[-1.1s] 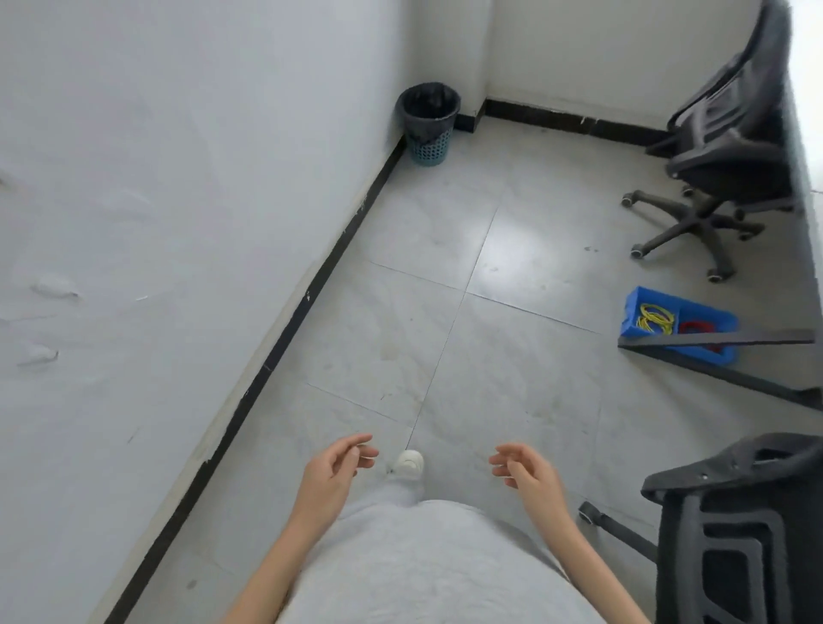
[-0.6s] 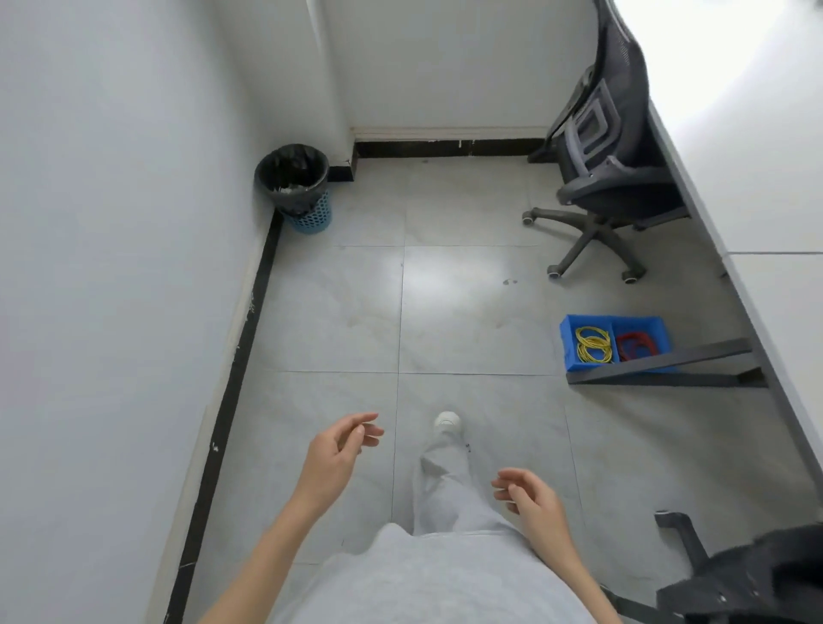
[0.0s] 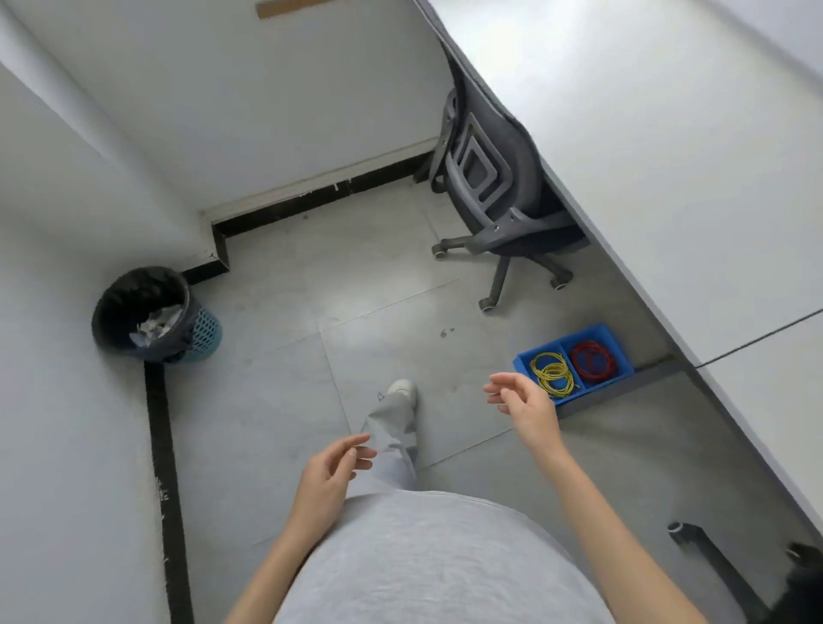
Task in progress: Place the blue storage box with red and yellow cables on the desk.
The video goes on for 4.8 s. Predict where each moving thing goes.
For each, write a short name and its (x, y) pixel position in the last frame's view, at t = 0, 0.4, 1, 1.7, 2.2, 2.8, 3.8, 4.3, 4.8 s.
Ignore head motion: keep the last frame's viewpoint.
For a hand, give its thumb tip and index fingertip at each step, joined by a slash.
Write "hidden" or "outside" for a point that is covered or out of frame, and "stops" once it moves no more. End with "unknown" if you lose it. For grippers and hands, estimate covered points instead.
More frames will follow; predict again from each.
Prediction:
blue storage box with red and yellow cables: (574, 368) (574, 368) (574, 368) (574, 368) (568, 367) (513, 379) (509, 403) (505, 412) (496, 421)
left hand: (349, 453)/(370, 442) (414, 248)/(431, 248) (502, 260)/(513, 273) (514, 347)/(519, 352) (512, 368)/(529, 364) (463, 398)/(463, 401) (516, 356)/(522, 348) (508, 361)/(505, 359) (516, 370)/(501, 364)
right hand: (504, 391)/(489, 382) (512, 369)/(505, 353) (522, 340)/(525, 329) (509, 401)/(510, 398) (511, 404)/(511, 402) (496, 416)/(496, 418) (494, 439)/(502, 452) (501, 460)/(501, 464) (496, 479)/(482, 471)

